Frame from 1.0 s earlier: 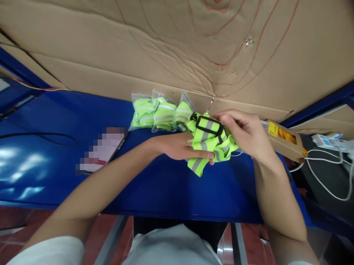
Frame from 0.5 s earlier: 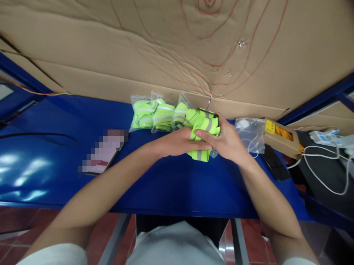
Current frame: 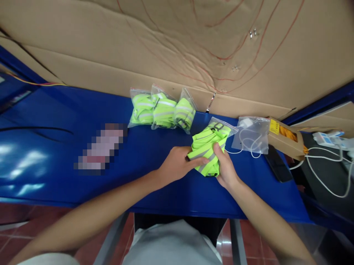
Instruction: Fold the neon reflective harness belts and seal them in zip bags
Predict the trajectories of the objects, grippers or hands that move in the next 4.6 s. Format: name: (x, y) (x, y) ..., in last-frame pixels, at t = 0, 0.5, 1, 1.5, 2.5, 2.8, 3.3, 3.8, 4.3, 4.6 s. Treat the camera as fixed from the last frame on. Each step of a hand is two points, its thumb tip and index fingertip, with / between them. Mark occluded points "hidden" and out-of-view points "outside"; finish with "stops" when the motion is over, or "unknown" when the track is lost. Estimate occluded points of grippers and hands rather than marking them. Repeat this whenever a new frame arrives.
neon reflective harness belt: (208, 151) (208, 153) (202, 150) (201, 149) (186, 170) (187, 169) (187, 177) (188, 169) (188, 164) (186, 157)
clear zip bag: (252, 135) (252, 135) (252, 135) (252, 134) (217, 129) (225, 127) (209, 142) (206, 138) (206, 138) (203, 136)
left hand: (209, 160)/(195, 164) (206, 162)/(200, 154) (208, 160)/(196, 140) (202, 151)/(195, 140) (188, 174)/(193, 162) (188, 175)/(192, 162) (190, 180)/(192, 160) (191, 172)/(188, 164) (188, 166)/(187, 155) (190, 157)/(183, 150)
right hand: (215, 143)/(204, 141) (215, 151)/(201, 145) (207, 147)/(200, 142) (259, 126)/(264, 127) (242, 151)/(236, 141) (223, 147)/(222, 145) (201, 157)/(195, 155) (206, 158)/(199, 151) (208, 160)/(206, 150) (209, 160)/(201, 151)

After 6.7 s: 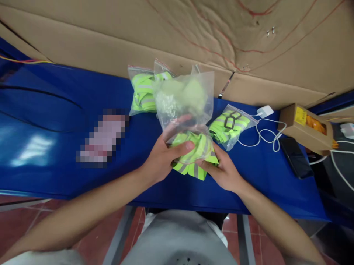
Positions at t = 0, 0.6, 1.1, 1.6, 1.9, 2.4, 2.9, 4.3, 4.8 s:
neon reflective harness belt: (194, 154) (194, 164) (210, 144) (205, 149) (211, 153) (208, 166) (208, 177) (183, 187) (189, 185)
clear zip bag: (185, 110) (199, 126) (185, 118) (171, 135) (175, 139) (173, 159) (196, 185) (188, 184) (194, 183)
left hand: (193, 145)/(191, 117) (201, 163)/(199, 143) (188, 148)/(185, 132) (197, 154)/(201, 157) (202, 164)/(211, 153) (206, 176)/(196, 163) (222, 166)/(218, 164) (210, 190)/(214, 156) (211, 182)/(215, 150)
right hand: (197, 161)/(196, 147) (193, 173)/(198, 168) (224, 150)/(216, 136) (210, 155)/(206, 146) (220, 153)/(212, 149) (212, 169)/(208, 160) (215, 151)/(213, 148) (213, 196)/(193, 180) (233, 175)/(224, 180)

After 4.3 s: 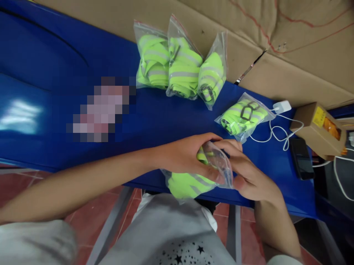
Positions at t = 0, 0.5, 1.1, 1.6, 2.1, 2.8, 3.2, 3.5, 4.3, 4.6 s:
neon reflective harness belt: (192, 175) (197, 174) (202, 180) (197, 181) (194, 170) (192, 164) (189, 170) (198, 171) (203, 166) (201, 172)
clear zip bag: (198, 173) (203, 172) (207, 180) (204, 179) (198, 168) (196, 160) (194, 167) (201, 166) (206, 162) (204, 167)
left hand: (223, 182)/(227, 147) (225, 174)/(227, 141) (231, 189)/(227, 154) (231, 187)/(226, 174) (224, 146)/(222, 153) (219, 136)/(217, 148) (218, 146)/(212, 156) (219, 143)/(218, 153) (221, 139)/(227, 148) (225, 145)/(224, 154)
right hand: (232, 191)/(202, 170) (250, 170)/(237, 173) (226, 165)/(226, 165) (223, 159)/(222, 155) (229, 163)/(223, 151) (228, 157)/(224, 158) (220, 179)/(220, 175) (236, 160)/(229, 161) (239, 160)/(233, 159) (230, 166)/(228, 164)

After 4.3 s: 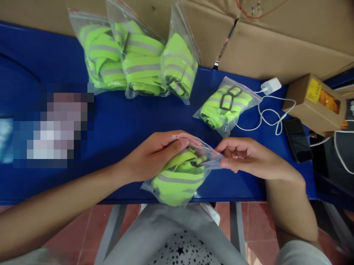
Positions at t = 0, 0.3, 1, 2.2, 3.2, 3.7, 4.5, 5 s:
neon reflective harness belt: (178, 175) (177, 181) (177, 182) (172, 175) (175, 178) (179, 185) (182, 189) (177, 191)
clear zip bag: (181, 170) (181, 175) (181, 176) (175, 169) (177, 172) (180, 179) (182, 185) (179, 188)
left hand: (193, 141)/(204, 149) (199, 147)/(204, 155) (205, 168)/(207, 153) (195, 138)/(199, 147) (195, 140)/(200, 150) (197, 148)/(202, 149) (199, 149)/(194, 154) (197, 151)/(193, 159)
right hand: (219, 161)/(216, 159) (211, 168)/(211, 165) (215, 170)/(217, 171) (214, 167)/(217, 164) (206, 156)/(209, 157) (202, 157)/(205, 160) (199, 157)/(205, 161) (195, 161)/(199, 164)

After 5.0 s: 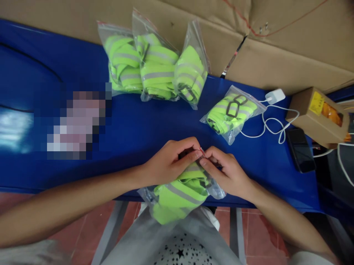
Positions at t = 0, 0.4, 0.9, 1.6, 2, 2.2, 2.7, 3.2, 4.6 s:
neon reflective harness belt: (181, 191) (196, 175) (213, 53) (219, 86) stops
clear zip bag: (184, 188) (199, 172) (216, 46) (220, 83) stops
bagged neon harness: (123, 62) (123, 62) (123, 62) (123, 62) (123, 62) (125, 56) (129, 57) outside (113, 66)
left hand: (204, 153)/(199, 161) (208, 190)/(211, 144) (216, 78)/(209, 8) (172, 64)/(163, 38) (147, 81)/(144, 71) (132, 75)/(130, 60) (136, 80)/(124, 52) (97, 66)/(107, 41) (36, 145)/(86, 153)
right hand: (201, 164)/(204, 166) (219, 151)/(218, 154) (219, 137)/(213, 124) (244, 131)/(231, 120) (230, 142)/(221, 137) (219, 146)/(209, 145) (213, 146)/(203, 146) (210, 143)/(203, 146) (311, 162)/(296, 152)

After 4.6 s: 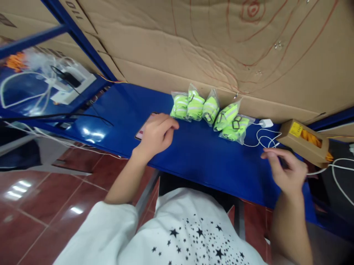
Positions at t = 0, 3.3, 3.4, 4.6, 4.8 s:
neon reflective harness belt: (227, 116) (227, 116) (227, 116) (214, 130) (206, 132)
clear zip bag: (228, 115) (228, 115) (228, 115) (217, 131) (210, 132)
bagged neon harness with black buckles showing: (236, 128) (229, 150) (232, 152) (238, 132) (238, 132)
right hand: (269, 153)/(265, 149) (229, 168)/(227, 153) (226, 171)/(227, 154) (225, 140)/(224, 142) (218, 141)/(218, 144)

